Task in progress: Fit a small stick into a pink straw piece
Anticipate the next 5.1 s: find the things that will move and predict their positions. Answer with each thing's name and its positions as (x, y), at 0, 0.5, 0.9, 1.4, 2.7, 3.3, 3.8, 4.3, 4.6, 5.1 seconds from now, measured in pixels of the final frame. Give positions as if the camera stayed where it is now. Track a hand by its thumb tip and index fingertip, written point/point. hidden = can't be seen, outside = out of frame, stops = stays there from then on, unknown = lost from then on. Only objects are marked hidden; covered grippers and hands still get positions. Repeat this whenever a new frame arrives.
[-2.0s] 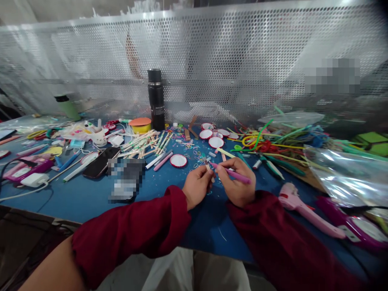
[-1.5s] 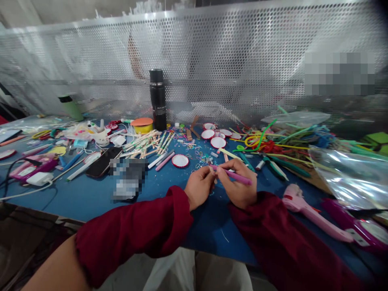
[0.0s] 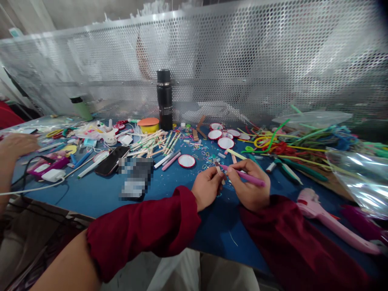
pink-purple marker pen: (247, 177) (245, 177) (246, 178) (245, 177) (246, 177) (244, 177) (252, 181) (247, 179) (244, 177) (247, 163)
small wooden craft stick: (218, 168) (218, 168) (218, 169) (218, 168) (219, 169) (219, 169) (217, 168) (213, 164) (211, 159) (218, 152)
left hand: (225, 170)/(225, 180) (225, 171)/(225, 180) (225, 171)/(224, 181) (225, 171)/(225, 180) (225, 171)/(225, 179) (228, 173)/(224, 180) (225, 170)/(225, 181) (218, 167)/(220, 176) (215, 165)/(218, 169) (223, 159)/(224, 163)
right hand: (229, 167)/(231, 170) (228, 167)/(229, 171) (228, 167)/(230, 171) (228, 167)/(230, 170) (229, 167)/(230, 171) (230, 168)/(231, 172) (237, 172)/(234, 167) (237, 171)/(234, 161) (231, 169)/(229, 164) (234, 153)/(234, 154)

